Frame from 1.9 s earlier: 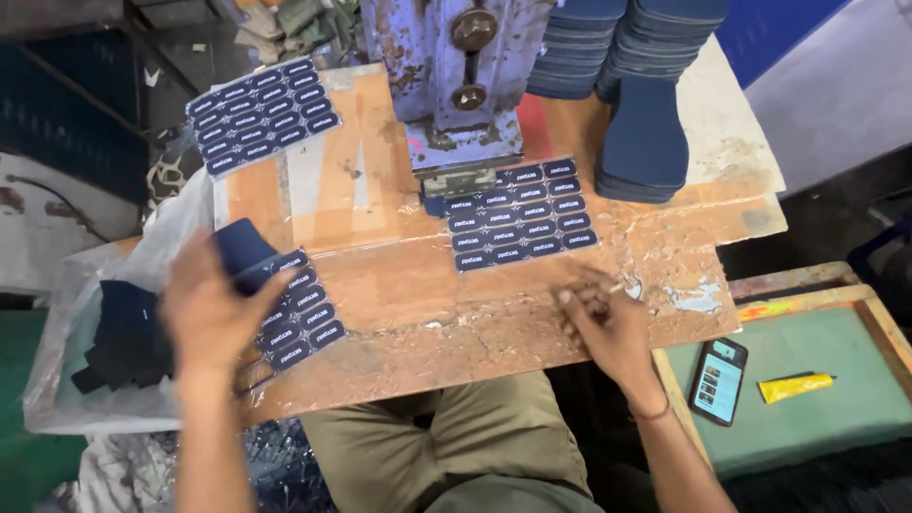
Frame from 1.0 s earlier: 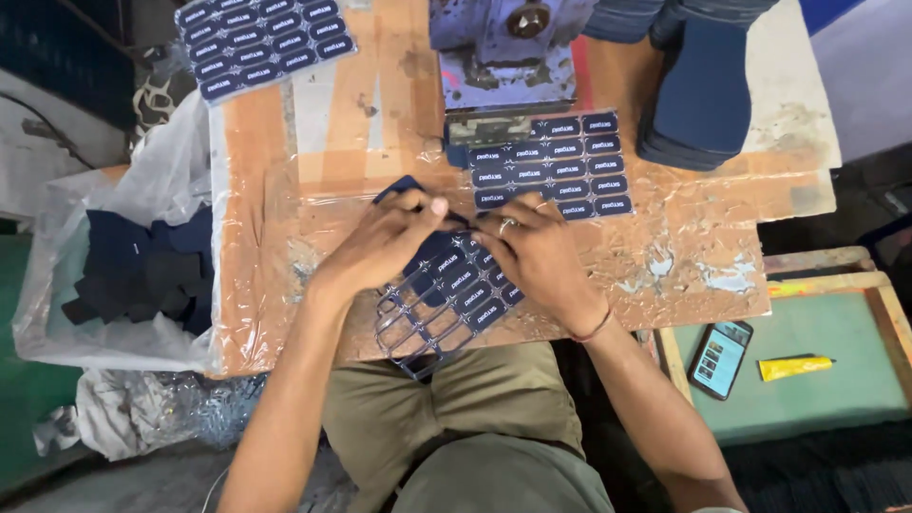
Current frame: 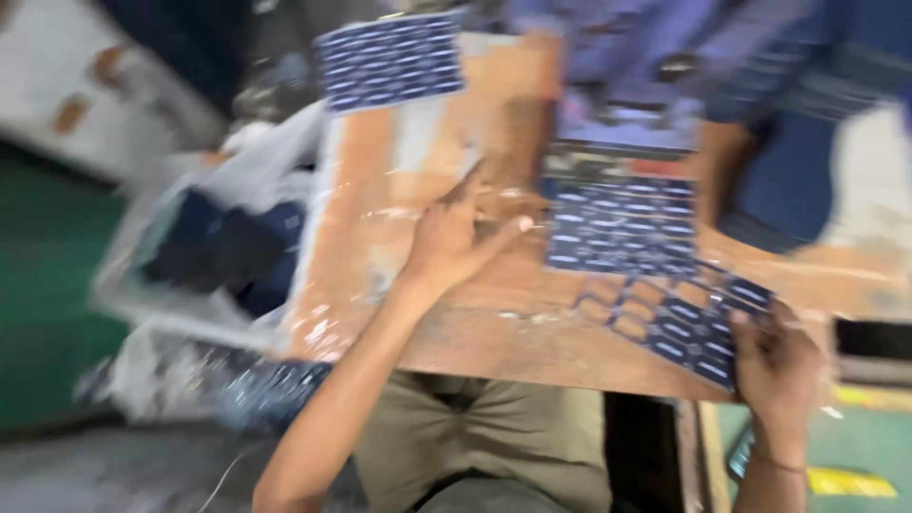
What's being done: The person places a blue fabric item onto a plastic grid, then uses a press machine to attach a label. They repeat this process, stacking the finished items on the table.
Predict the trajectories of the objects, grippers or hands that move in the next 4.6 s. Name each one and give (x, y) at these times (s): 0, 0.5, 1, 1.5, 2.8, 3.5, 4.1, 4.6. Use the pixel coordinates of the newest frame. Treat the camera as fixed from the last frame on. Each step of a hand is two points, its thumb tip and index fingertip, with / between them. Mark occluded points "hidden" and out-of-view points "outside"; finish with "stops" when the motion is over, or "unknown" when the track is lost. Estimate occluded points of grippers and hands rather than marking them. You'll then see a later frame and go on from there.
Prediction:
mostly used navy label sheet with empty grid cells: (677, 322) (717, 335) (717, 335) (717, 335) (540, 200) (540, 203) (547, 206) (547, 206)
nearly full navy label sheet: (621, 228) (548, 243) (368, 269) (365, 264) (365, 264) (365, 264) (390, 266) (433, 362)
navy fabric shoe tongue: (563, 185) (490, 159) (307, 212) (316, 216) (316, 216) (316, 216) (316, 216) (386, 350)
navy fabric shoe tongue: (784, 178) (771, 178) (557, 280) (559, 199) (561, 210) stops
left hand: (515, 220)/(484, 158) (494, 214)/(476, 156) (323, 249)/(262, 198) (536, 262)/(534, 210) (527, 249)/(525, 217) (526, 239)/(531, 211) (463, 244)/(442, 203) (402, 374)/(394, 327)
right hand: (736, 318)/(754, 318) (763, 246)/(789, 207) (576, 383)/(594, 332) (554, 267)/(569, 219) (597, 237)/(610, 195) (602, 232)/(616, 193) (630, 295)/(637, 280) (576, 393)/(612, 303)

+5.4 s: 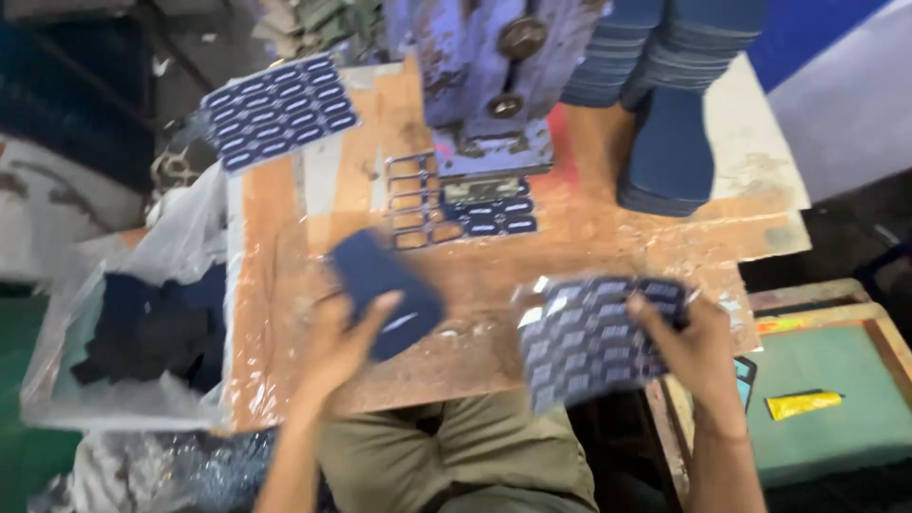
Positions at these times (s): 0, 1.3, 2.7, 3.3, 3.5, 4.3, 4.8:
mostly used navy label sheet with empty grid cells: (462, 208) (297, 298) (288, 314) (288, 314) (288, 314) (288, 314) (405, 375)
nearly full navy label sheet: (601, 339) (666, 295) (565, 269) (528, 205) (531, 209) (537, 213) (538, 212)
navy fabric shoe tongue: (479, 211) (294, 274) (292, 280) (292, 280) (292, 280) (292, 280) (398, 318)
navy fabric shoe tongue: (671, 145) (490, 273) (471, 206) stops
left hand: (380, 302)/(372, 295) (291, 357)/(282, 293) (467, 270)/(456, 218) (472, 265)/(454, 219) (474, 267)/(457, 220) (467, 278)/(453, 226) (401, 338)/(391, 330)
right hand: (623, 312)/(626, 301) (547, 348)/(550, 306) (627, 290)/(627, 279) (572, 217)/(573, 222) (573, 220)/(574, 216) (579, 230)/(583, 217) (537, 341)/(547, 302)

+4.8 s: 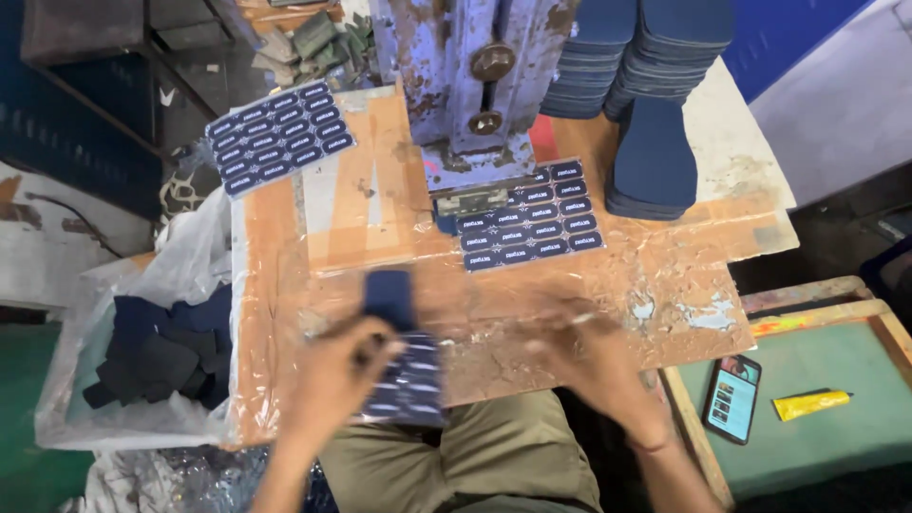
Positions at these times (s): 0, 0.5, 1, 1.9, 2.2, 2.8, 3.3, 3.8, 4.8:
mostly used navy label sheet with empty grid cells: (402, 378) (447, 418) (585, 301) (630, 293) (641, 287) (641, 287) (641, 287) (654, 296) (448, 190)
nearly full navy label sheet: (527, 219) (527, 219) (527, 219) (428, 261) (363, 329) (295, 339) (298, 333) stops
navy fabric shoe tongue: (393, 322) (455, 291) (311, 284) hidden hidden hidden hidden hidden hidden
navy fabric shoe tongue: (462, 218) (462, 218) (462, 218) (350, 224) (291, 283) (222, 304) (232, 305) stops
navy fabric shoe tongue: (654, 152) (654, 152) (654, 152) (654, 152) (658, 136) (485, 270) (473, 202) stops
left hand: (397, 342)/(387, 334) (457, 275)/(448, 293) (374, 325)/(375, 300) (377, 258)/(339, 218) (310, 321)/(262, 276) (254, 337)/(178, 297) (469, 265)/(454, 217) (469, 266)/(453, 223) (471, 270)/(449, 226)
right hand: (529, 340)/(537, 301) (489, 439)/(485, 435) (640, 286)/(653, 256) (694, 266)/(718, 244) (662, 202)/(675, 161) (505, 368)/(508, 311) (479, 266)/(488, 217) (688, 309)/(716, 294) (515, 202)/(524, 170)

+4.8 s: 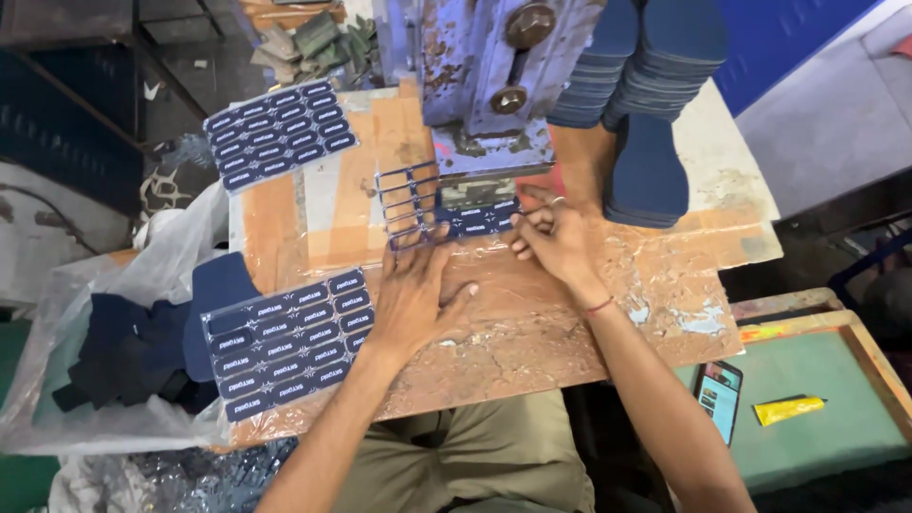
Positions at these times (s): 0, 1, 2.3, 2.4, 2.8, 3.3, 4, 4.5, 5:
mostly used navy label sheet with empty grid cells: (449, 208) (448, 215) (455, 211) (455, 211) (455, 211) (455, 211) (455, 211) (455, 211) (473, 281)
nearly full navy label sheet: (292, 343) (292, 343) (292, 343) (292, 343) (292, 342) (471, 392) (565, 420) (602, 308) (653, 317)
navy fabric shoe tongue: (225, 313) (225, 313) (225, 313) (225, 313) (232, 307) (380, 349) (430, 298) hidden hidden
navy fabric shoe tongue: (475, 218) (475, 218) (475, 218) (475, 218) (475, 218) (475, 218) (475, 218) (475, 218) (492, 268)
left hand: (470, 287)/(449, 243) (469, 280)/(449, 233) (469, 351)/(461, 324) (476, 357)/(468, 327) (272, 331)/(183, 301) (405, 394)/(369, 346) (476, 337)/(472, 309) (362, 302)/(331, 248) (441, 324)/(470, 284)
right hand: (512, 221)/(520, 192) (511, 225)/(520, 201) (561, 319)/(564, 309) (560, 319)/(564, 309) (559, 319)/(560, 310) (511, 371)/(508, 302) (607, 371)/(606, 362) (648, 295)/(660, 291) (661, 236)/(678, 197)

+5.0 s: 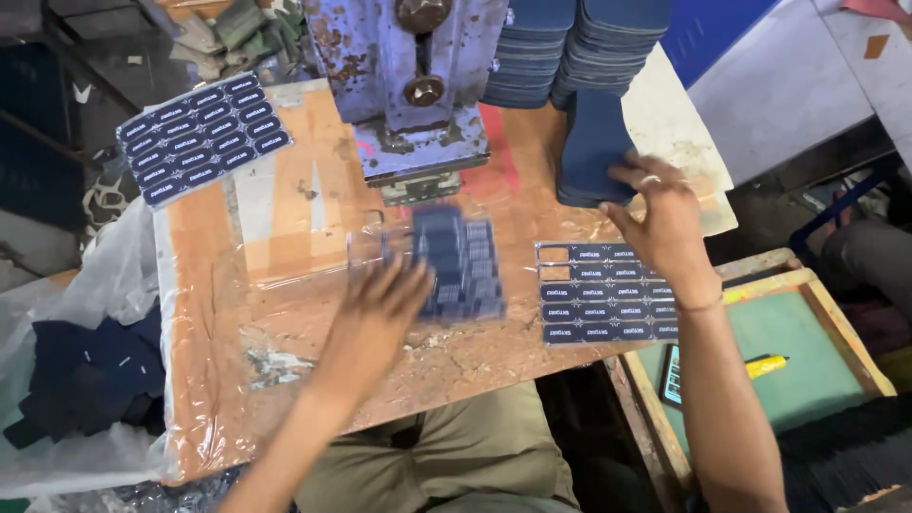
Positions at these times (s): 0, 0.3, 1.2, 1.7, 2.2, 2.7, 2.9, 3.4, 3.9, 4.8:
mostly used navy label sheet with empty grid cells: (425, 271) (225, 326) (230, 330) (230, 330) (230, 330) (230, 330) (230, 330) (230, 330) (230, 330) (403, 360)
nearly full navy label sheet: (610, 292) (610, 292) (610, 292) (664, 309) (470, 196) stops
navy fabric shoe tongue: (442, 256) (233, 310) (217, 314) (217, 314) (217, 314) (217, 314) (217, 314) (217, 314) (217, 314) (374, 338)
navy fabric shoe tongue: (597, 144) (591, 147) (417, 211) stops
left hand: (393, 320)/(419, 275) (235, 391)/(234, 330) (423, 277)/(403, 230) (423, 275)/(401, 232) (403, 267)/(393, 228) (423, 271)/(406, 230) (422, 273)/(408, 232) (424, 272)/(408, 231) (425, 275)/(409, 233) (388, 361)/(328, 315)
right hand: (610, 208)/(625, 166) (620, 180)/(620, 165) (435, 279)/(437, 230) (701, 311)/(704, 299) (517, 201)/(519, 192) (515, 197)/(519, 196) (515, 198)/(516, 193) (514, 198)/(515, 194) (514, 199)/(517, 194) (442, 344)/(438, 312)

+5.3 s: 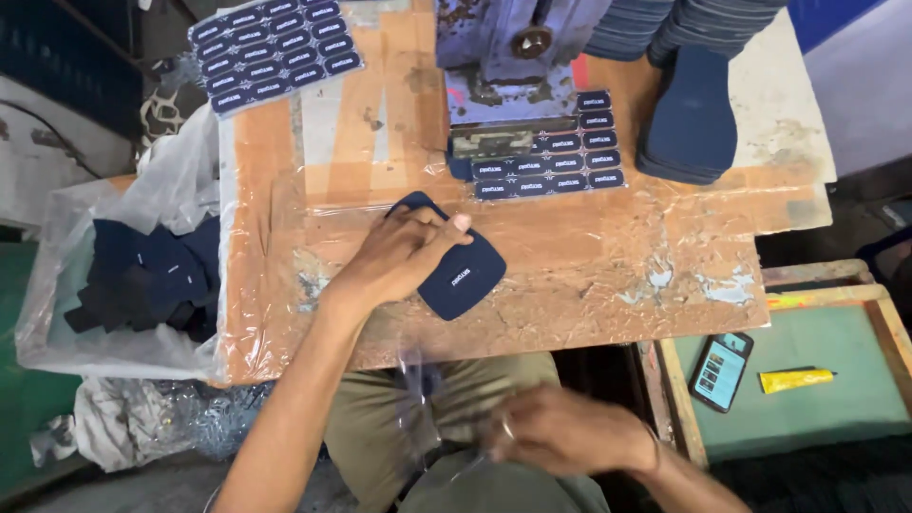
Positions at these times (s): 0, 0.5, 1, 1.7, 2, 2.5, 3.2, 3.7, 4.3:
mostly used navy label sheet with empty grid cells: (442, 420) (614, 243) (638, 265) (647, 264) (647, 264) (647, 264) (600, 297) (458, 131) (453, 131)
nearly full navy label sheet: (546, 151) (546, 151) (547, 156) (284, 268) stops
navy fabric shoe tongue: (449, 259) (198, 243) hidden hidden hidden hidden hidden hidden hidden
navy fabric shoe tongue: (476, 162) (476, 162) (462, 157) (207, 262) stops
navy fabric shoe tongue: (694, 111) (694, 111) (694, 111) (662, 133) (490, 200) (481, 159) stops
left hand: (460, 226)/(462, 246) (290, 264)/(290, 234) (477, 162)/(419, 82) (218, 318)/(217, 314) (356, 248)/(298, 196) (479, 224)/(464, 174) (472, 229)/(458, 174) (476, 232)/(457, 176) (470, 213)/(455, 168)
right hand: (504, 421)/(499, 420) (665, 262)/(686, 232) (695, 256)/(714, 226) (672, 223)/(670, 192) (491, 307)/(509, 241) (489, 225)/(498, 180) (634, 279)/(632, 266) (533, 150)/(528, 131) (534, 153)/(536, 135)

